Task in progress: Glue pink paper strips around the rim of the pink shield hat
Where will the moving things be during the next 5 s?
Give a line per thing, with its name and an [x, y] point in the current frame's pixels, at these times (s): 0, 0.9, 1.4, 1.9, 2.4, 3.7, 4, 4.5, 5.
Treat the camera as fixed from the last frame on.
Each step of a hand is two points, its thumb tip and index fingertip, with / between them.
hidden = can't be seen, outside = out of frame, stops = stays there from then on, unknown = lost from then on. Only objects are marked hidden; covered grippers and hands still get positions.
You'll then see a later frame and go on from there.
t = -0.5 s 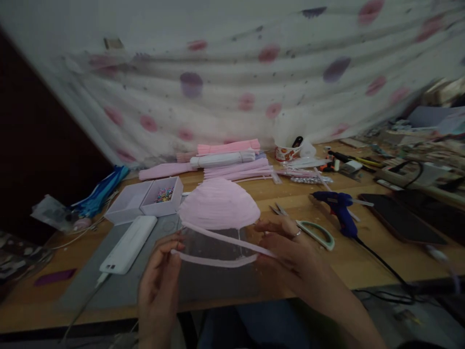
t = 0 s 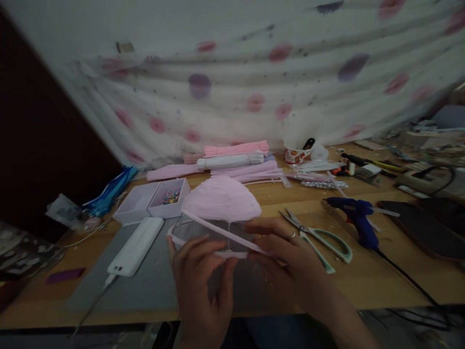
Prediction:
pink dome hat on wire frame: [219, 207] [225, 214] [225, 214] [226, 215] [225, 215] [222, 216] [223, 214] [222, 213] [224, 219]
blue hot glue gun: [356, 212] [354, 211] [365, 255] [323, 264] [327, 272] [353, 217] stops
pink paper strip: [236, 238] [244, 267] [250, 264] [242, 259] [241, 259] [248, 268] [253, 266] [250, 246] [250, 235]
left hand: [224, 256]/[226, 263] [230, 257]/[239, 259] [235, 258]/[245, 259] [237, 263]/[249, 262] [233, 264]/[248, 263] [237, 264]/[244, 264] [239, 263]/[246, 263] [234, 263]/[227, 261] [235, 267]/[235, 275]
right hand: [253, 255]/[249, 252] [340, 214]/[349, 222] [349, 256]/[330, 260] [302, 277]/[307, 284] [297, 286]/[306, 282] [339, 218]/[346, 228] [364, 276]/[365, 266] [294, 258]/[285, 262] [302, 227]/[295, 230]

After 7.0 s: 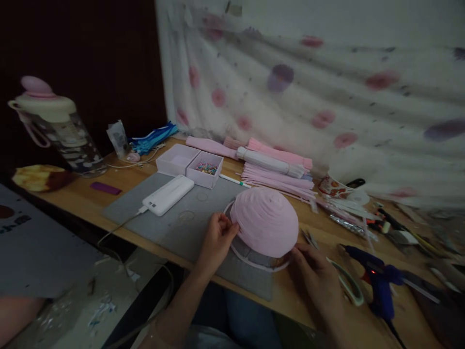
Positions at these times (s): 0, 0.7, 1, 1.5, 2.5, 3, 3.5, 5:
left hand: [240, 222]/[227, 222] [234, 219]/[223, 222] [235, 234]/[231, 223] [197, 205]/[190, 202] [233, 241]/[225, 236] [280, 275]/[280, 271] [233, 223]/[226, 223] [232, 215]/[227, 213]

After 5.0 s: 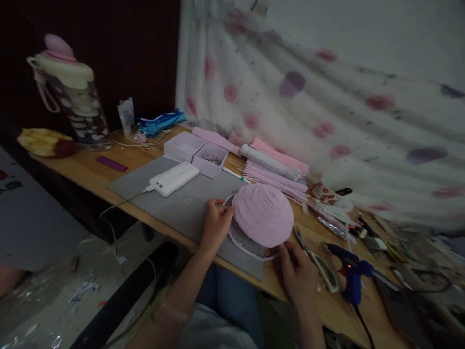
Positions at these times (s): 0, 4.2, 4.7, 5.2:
pink dome hat on wire frame: [262, 218] [249, 211] [251, 209] [265, 211]
pink paper strip: [272, 246] [255, 248] [256, 240] [268, 238]
left hand: [233, 204]/[228, 203] [246, 248]/[250, 248] [238, 245]/[253, 240] [262, 241]/[265, 246]

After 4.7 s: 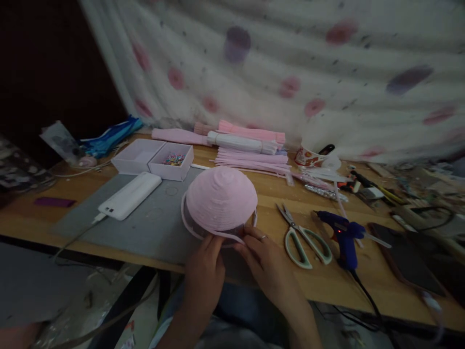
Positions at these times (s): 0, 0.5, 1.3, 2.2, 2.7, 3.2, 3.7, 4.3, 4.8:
pink dome hat on wire frame: [220, 204] [231, 203] [235, 191] [243, 186] [246, 186] [250, 185] stops
blue hot glue gun: [341, 229] [341, 229] [341, 229] [394, 274] [322, 257] [323, 254] [325, 258] [325, 258] [310, 235]
pink paper strip: [231, 237] [239, 232] [237, 224] [244, 222] [250, 222] stops
left hand: [213, 247]/[230, 236] [231, 238]/[240, 240] [242, 227]/[243, 234] [249, 229]/[255, 242] [254, 231]/[264, 244] [257, 233]/[268, 247] stops
right hand: [237, 243]/[236, 254] [251, 238]/[237, 233] [282, 246]/[276, 247] [366, 260]/[335, 259] [294, 252]/[298, 267] [294, 248]/[299, 264] [291, 250]/[304, 268] [293, 251]/[298, 264] [305, 227]/[288, 245]

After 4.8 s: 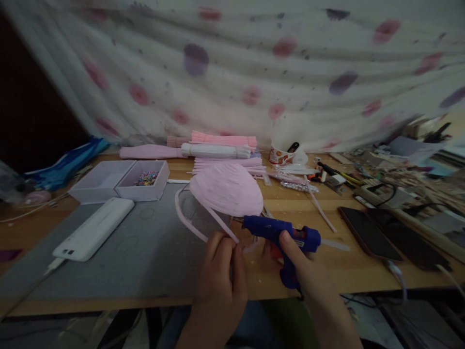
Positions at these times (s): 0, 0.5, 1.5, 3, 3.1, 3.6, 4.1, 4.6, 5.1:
blue hot glue gun: [282, 236] [285, 239] [278, 240] [292, 252] [293, 252] [294, 255] [314, 263] [331, 220] [332, 222]
left hand: [235, 246]/[246, 257] [235, 246]/[246, 258] [235, 249]/[243, 263] [239, 248]/[248, 264] [239, 248]/[247, 262] [238, 249]/[248, 261] [235, 248]/[242, 261] [233, 249]/[238, 263] [231, 244]/[237, 257]
right hand: [276, 229]/[267, 248] [282, 232]/[269, 247] [279, 228]/[261, 251] [287, 243]/[276, 274] [288, 244]/[277, 276] [286, 251]/[281, 267] [297, 256]/[294, 268] [322, 226]/[335, 234] [241, 266]/[232, 264]

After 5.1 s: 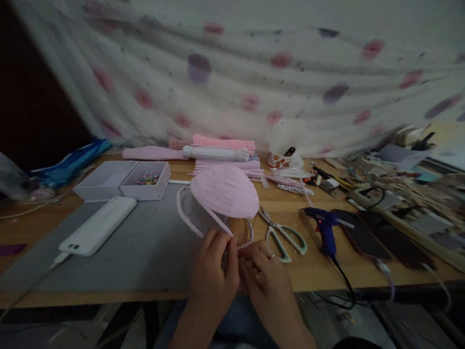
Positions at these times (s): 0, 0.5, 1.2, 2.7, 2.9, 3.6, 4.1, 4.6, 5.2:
pink dome hat on wire frame: [222, 199] [224, 198] [218, 196] [209, 199] [209, 199] [207, 202] [203, 211] [206, 208] [207, 207]
blue hot glue gun: [323, 221] [323, 221] [323, 221] [323, 221] [323, 221] [323, 221] [323, 221] [318, 219] [247, 258]
pink paper strip: [227, 230] [232, 222] [231, 218] [221, 216] [219, 217] [217, 219] [210, 233] stops
left hand: [231, 240]/[237, 252] [230, 235]/[230, 258] [218, 230]/[217, 251] [202, 229]/[201, 233] [199, 228]/[199, 230] [217, 244]/[218, 238] [222, 230]/[223, 243] [225, 230]/[230, 236] [232, 236]/[233, 238]
right hand: [240, 261]/[232, 259] [254, 234]/[254, 245] [251, 221]/[247, 228] [237, 212]/[233, 215] [234, 214]/[231, 215] [230, 218]/[231, 221] [230, 237]/[228, 238] [303, 222]/[312, 225] [229, 270]/[238, 265]

